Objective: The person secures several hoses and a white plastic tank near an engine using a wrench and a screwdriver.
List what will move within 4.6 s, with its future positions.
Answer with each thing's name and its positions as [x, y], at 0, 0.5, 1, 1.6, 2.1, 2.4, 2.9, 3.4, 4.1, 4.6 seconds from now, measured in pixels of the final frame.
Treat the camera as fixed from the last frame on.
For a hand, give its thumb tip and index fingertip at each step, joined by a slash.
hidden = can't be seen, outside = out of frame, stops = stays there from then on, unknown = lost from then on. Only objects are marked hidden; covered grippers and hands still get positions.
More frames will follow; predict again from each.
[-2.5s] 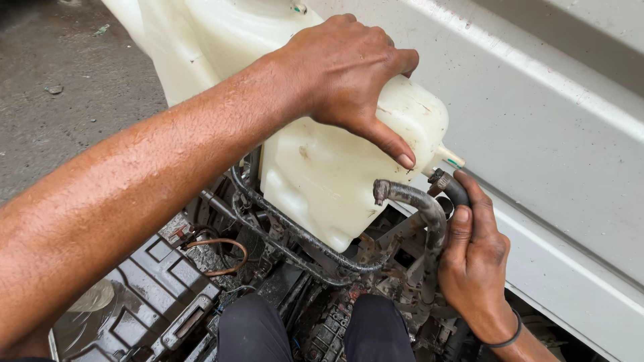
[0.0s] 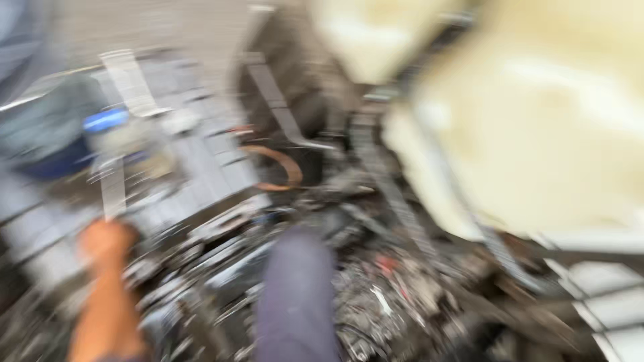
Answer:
long silver ring wrench: hidden hidden [150, 326] outside [591, 328] [611, 315] outside [632, 338] outside [584, 253]

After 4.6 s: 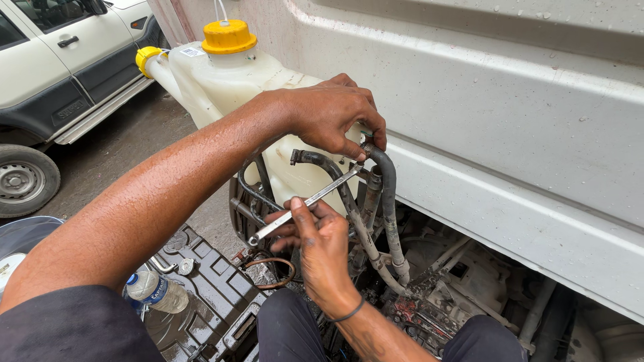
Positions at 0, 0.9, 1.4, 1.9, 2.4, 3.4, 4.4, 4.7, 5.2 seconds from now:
long silver ring wrench: [306, 204] [300, 196] [303, 190] [297, 182] [398, 219] [315, 212] [357, 230] [343, 218] [374, 229]
curved black rubber hose with clamp: [388, 191] [387, 200] [391, 191] [391, 192] [398, 183] [397, 194] [400, 184] [399, 185] [403, 178]
left hand: [360, 165]/[376, 152] [393, 164]/[369, 159] [367, 160]/[386, 156] [366, 162]/[390, 156] [369, 165]/[383, 168] [370, 162]/[391, 158] [372, 166]/[387, 160] [372, 165]/[392, 162] [394, 160]/[374, 164]
right hand: [298, 201]/[285, 210] [290, 186]/[293, 177] [293, 180]/[295, 179] [297, 174]/[298, 168] [391, 188]/[357, 191] [323, 192]/[323, 189] [360, 188]/[334, 192] [353, 192]/[340, 195] [369, 195]/[352, 203]

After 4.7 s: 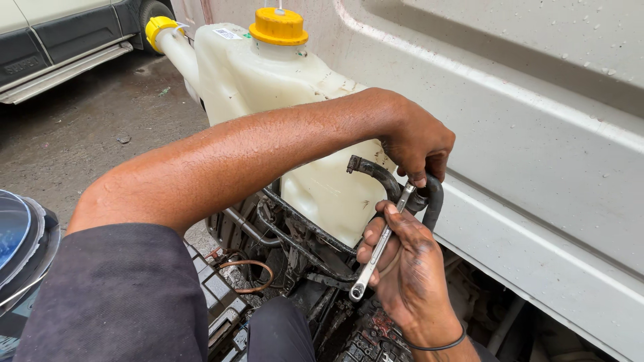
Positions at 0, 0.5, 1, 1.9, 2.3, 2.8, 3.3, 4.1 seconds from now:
white plastic tank with yellow caps: [292, 98] [292, 98] [292, 98] [305, 136] [315, 148] [306, 130] stops
long silver ring wrench: [384, 238] [417, 255] [382, 235] [448, 189] [434, 195] [468, 196] [499, 256] [533, 246]
curved black rubber hose with clamp: [433, 210] [438, 204] [435, 204] [437, 183] [443, 187] [440, 201] [440, 201] [432, 193]
left hand: [418, 189]/[432, 187] [440, 187]/[414, 187] [445, 189]/[413, 186] [379, 152]/[391, 103] [376, 163]/[396, 105] [436, 257]/[423, 231] [460, 227]/[405, 205] [442, 210]/[416, 208]
right hand: [400, 214]/[382, 214] [416, 219]/[394, 224] [395, 205]/[377, 207] [433, 184]/[440, 167] [433, 187]/[436, 166] [451, 197]/[447, 179] [499, 252]/[483, 245] [538, 243]/[521, 228]

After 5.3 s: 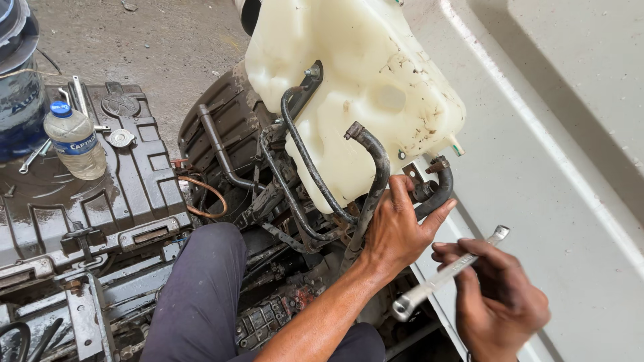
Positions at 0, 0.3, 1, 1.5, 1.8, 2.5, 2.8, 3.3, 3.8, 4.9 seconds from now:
long silver ring wrench: [451, 271] [396, 248] [385, 216] [384, 202] [392, 207] [422, 247] [424, 249] [398, 219] [399, 219] [422, 196]
curved black rubber hose with clamp: [438, 198] [443, 202] [447, 195] [444, 192] [443, 199] [449, 207] [451, 207] [453, 209] [460, 216] [421, 209]
left hand: [451, 205]/[411, 183] [454, 214]/[418, 189] [454, 223]/[427, 207] [451, 223]/[426, 192] [446, 231]/[445, 207] [450, 217]/[426, 185] [451, 215]/[425, 184] [449, 225]/[426, 192] [403, 286]/[403, 250] [420, 190]/[439, 171]
right hand: [461, 254]/[466, 238] [412, 230]/[412, 210] [396, 207]/[400, 181] [391, 201]/[391, 172] [385, 210]/[392, 194] [404, 240]/[418, 231] [411, 242]/[424, 234] [385, 221]/[395, 203] [387, 217]/[397, 205] [410, 211]/[435, 198]

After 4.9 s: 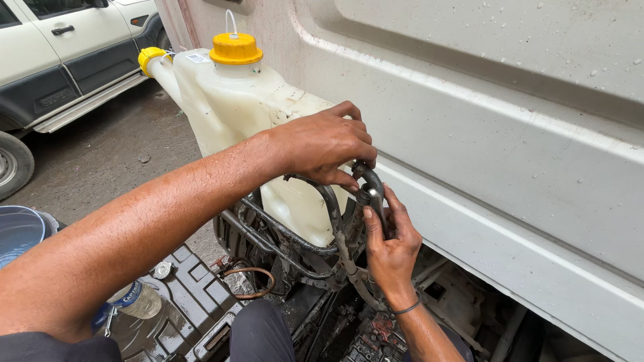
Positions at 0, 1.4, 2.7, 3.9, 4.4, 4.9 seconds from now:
long silver ring wrench: [372, 194] [376, 229] [427, 361] [364, 278] [319, 249] [294, 221]
curved black rubber hose with clamp: [378, 206] [379, 197] [361, 212] [376, 211] [372, 220] [373, 222]
left hand: [354, 196]/[362, 170] [349, 190]/[357, 167] [357, 201]/[361, 182] [377, 215]/[362, 186] [376, 214]/[368, 181] [373, 207]/[374, 182]
right hand: [368, 213]/[386, 189] [367, 201]/[382, 168] [403, 347]/[406, 338] [362, 283]/[376, 261] [330, 215]/[333, 221] [308, 196]/[320, 200]

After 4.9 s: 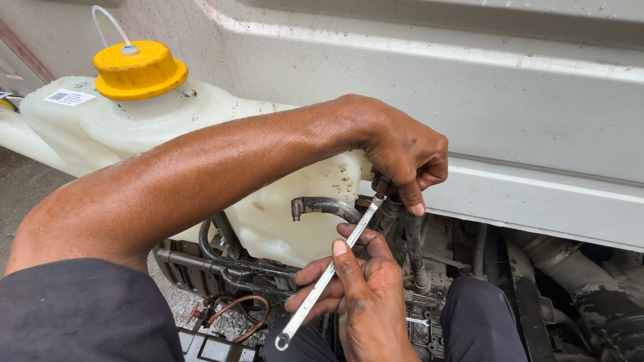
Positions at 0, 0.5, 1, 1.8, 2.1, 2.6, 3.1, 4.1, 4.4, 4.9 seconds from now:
long silver ring wrench: [331, 269] [338, 270] [421, 264] [347, 273] [319, 252] [335, 263] [434, 252] [338, 276] [326, 262] [335, 267]
curved black rubber hose with clamp: [413, 231] [407, 227] [402, 221] [405, 222] [410, 229] [406, 232] [402, 220] [404, 230] stops
left hand: [414, 218]/[402, 188] [410, 215]/[399, 187] [402, 213]/[395, 187] [406, 211]/[398, 187] [413, 214]/[400, 190] [409, 214]/[400, 190] [404, 210]/[397, 183] stops
right hand: [342, 237]/[340, 228] [345, 223]/[344, 215] [420, 232]/[390, 238] [357, 232]/[350, 236] [342, 223]/[332, 226] [352, 233]/[340, 235] [413, 214]/[394, 243] [341, 224]/[333, 237] [334, 224]/[331, 235] [324, 207]/[314, 220]

